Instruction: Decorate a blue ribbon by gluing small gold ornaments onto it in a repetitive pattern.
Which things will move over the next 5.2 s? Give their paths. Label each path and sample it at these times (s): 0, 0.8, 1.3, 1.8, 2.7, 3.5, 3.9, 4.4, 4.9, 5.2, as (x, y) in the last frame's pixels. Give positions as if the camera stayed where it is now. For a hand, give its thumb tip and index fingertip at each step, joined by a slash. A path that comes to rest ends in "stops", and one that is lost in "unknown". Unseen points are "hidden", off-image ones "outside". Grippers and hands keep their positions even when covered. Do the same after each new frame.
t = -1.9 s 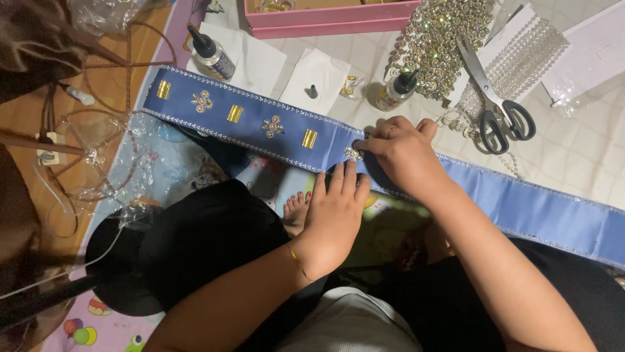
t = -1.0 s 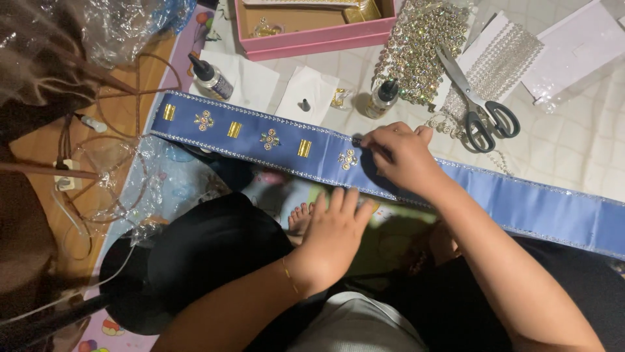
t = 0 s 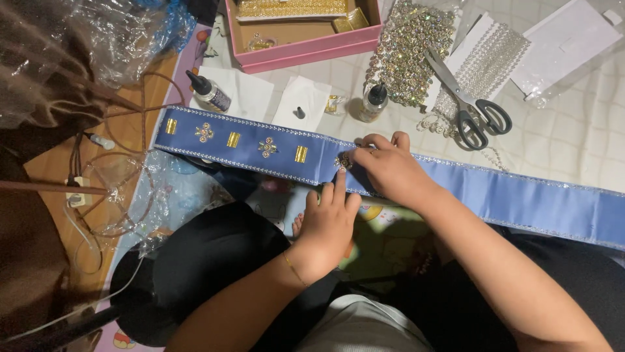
long blue satin ribbon: (385, 172) (386, 173) (393, 172) (399, 173) (395, 173) (386, 177) (389, 172) (404, 176) stops
left hand: (344, 212)/(348, 206) (349, 209)/(350, 203) (350, 181)/(347, 181) (323, 149)/(328, 132) (336, 183)/(342, 172) (331, 193)/(340, 175) (332, 182)/(342, 173) (343, 147)/(337, 155) (318, 155)/(337, 148) (336, 164)/(347, 164)
right hand: (367, 160)/(356, 161) (368, 163)/(352, 164) (384, 165)/(372, 150) (422, 166)/(428, 163) (357, 190)/(360, 178) (352, 188)/(353, 171) (365, 175)/(366, 151) (423, 156)/(428, 150) (411, 173)/(401, 160) (375, 194)/(363, 174)

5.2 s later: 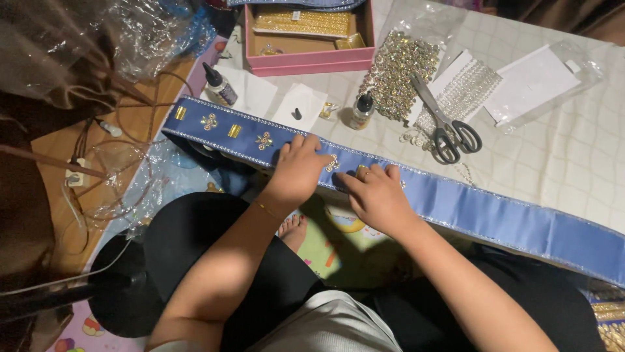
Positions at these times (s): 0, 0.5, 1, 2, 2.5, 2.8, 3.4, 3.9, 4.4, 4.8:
long blue satin ribbon: (379, 179) (376, 177) (372, 177) (368, 173) (372, 174) (380, 174) (401, 177) (409, 176) (408, 177) (402, 176)
left hand: (319, 166)/(329, 167) (320, 170)/(329, 169) (330, 190)/(333, 189) (321, 204)/(333, 192) (322, 207)/(334, 198) (317, 165)/(329, 154) (366, 145)/(360, 147) (428, 219)/(436, 202) (429, 211)/(434, 201) (419, 202)/(434, 187)
right hand: (351, 194)/(342, 175) (359, 172)/(352, 152) (349, 178)/(342, 158) (347, 175)/(339, 161) (348, 176)/(335, 163) (374, 157)/(378, 131) (443, 164)/(447, 163) (459, 175)/(461, 172) (454, 182)/(451, 177) (450, 180)/(448, 174)

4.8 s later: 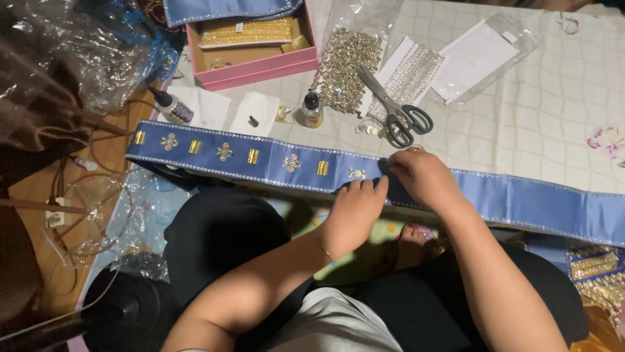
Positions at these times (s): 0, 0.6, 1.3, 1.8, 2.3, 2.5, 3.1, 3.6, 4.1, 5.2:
glue bottle with yellow label: (312, 110) (312, 110) (299, 82) (280, 84) stops
small clear bag of gold ornaments: (283, 114) hidden hidden hidden (366, 141) (376, 148) (370, 141) stops
left hand: (368, 196)/(378, 180) (285, 123)/(286, 109) (288, 113)/(292, 109) (312, 130)/(305, 113) (358, 154)/(359, 137) (369, 160)/(377, 141) (374, 146)/(373, 132) (367, 140)/(361, 140) (361, 136)/(356, 137) (359, 140)/(354, 144)
right hand: (395, 172)/(393, 167) (333, 143)/(339, 121) (299, 96)/(311, 77) (314, 92)/(319, 66) (368, 137)/(369, 126) (380, 145)/(382, 134) (380, 146)/(387, 134) (379, 142)/(394, 138) (378, 150)/(369, 142) (379, 149)/(374, 143)

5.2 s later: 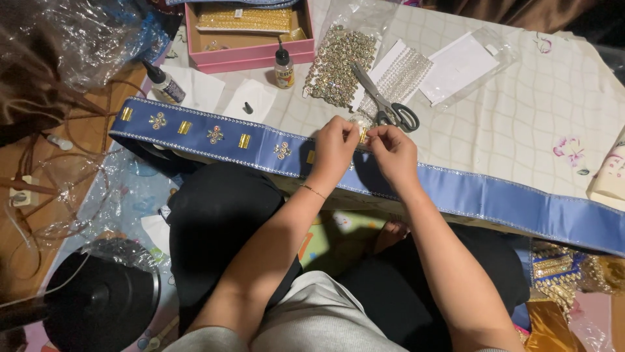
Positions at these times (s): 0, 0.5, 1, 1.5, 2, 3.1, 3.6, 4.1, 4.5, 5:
left hand: (357, 129)/(352, 133) (376, 141)/(369, 122) (373, 150)/(373, 129) (372, 153)/(373, 132) (368, 152)/(371, 131) (369, 148)/(372, 127) (368, 134)/(368, 136) (364, 131)/(366, 136) (361, 131)/(364, 135) (359, 131)/(363, 137)
right hand: (374, 140)/(370, 134) (376, 137)/(377, 134) (380, 138)/(381, 140) (380, 139)/(381, 142) (381, 137)/(382, 141) (380, 139)/(382, 139) (373, 141)/(374, 139) stops

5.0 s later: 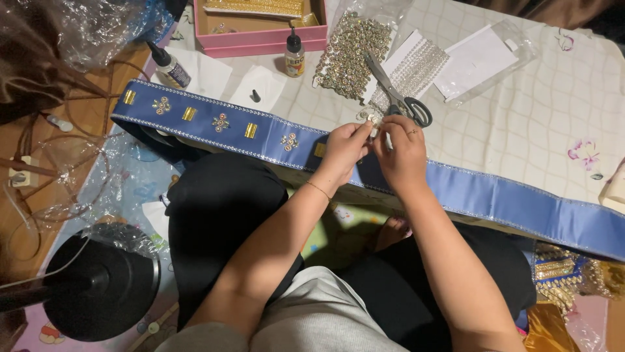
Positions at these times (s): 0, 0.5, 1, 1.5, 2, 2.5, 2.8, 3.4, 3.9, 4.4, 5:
small clear bag of gold ornaments: (374, 131) (376, 129) (376, 128) (372, 133) (372, 132) (372, 129) (375, 125) (367, 123) (353, 122) (322, 110) (312, 105)
left hand: (369, 124)/(373, 130) (371, 122)/(371, 120) (370, 125)/(366, 119) (373, 126)/(368, 124) (368, 124)/(366, 124) (350, 115)/(349, 110) (362, 118)/(369, 107) (367, 129)/(366, 122) (349, 117)/(349, 113) (313, 100)/(315, 103) (310, 99)/(310, 99)
right hand: (384, 130)/(382, 129) (386, 127)/(386, 123) (385, 127)/(385, 116) (382, 133)/(380, 128) (382, 130)/(378, 126) (387, 124)/(381, 126) (389, 123)/(384, 126) (379, 122)/(374, 121) (363, 120)/(358, 121) (334, 111)/(333, 114) (328, 103)/(335, 95)

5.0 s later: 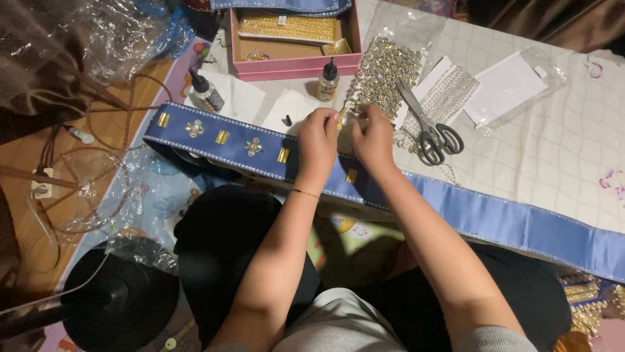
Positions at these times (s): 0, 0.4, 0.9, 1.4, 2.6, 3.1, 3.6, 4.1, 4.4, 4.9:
gold rectangular ornament: hidden hidden (397, 147) (405, 142) (407, 186) (410, 183) (409, 185) stops
left hand: (337, 116)/(337, 115) (378, 135)/(380, 132) (389, 149)/(390, 146) (368, 130)/(368, 131) (397, 223)/(412, 200) (395, 236)/(408, 208) (396, 236)/(409, 207) (398, 237)/(411, 207) (398, 238)/(412, 208) (412, 253)/(419, 225)
right hand: (352, 118)/(359, 109) (385, 135)/(386, 127) (398, 149)/(400, 141) (407, 145)/(407, 136) (408, 192)/(415, 181) (412, 194)/(415, 174) (411, 195)/(414, 180) (412, 195)/(414, 179) (414, 195)/(414, 179) (415, 199)/(415, 177)

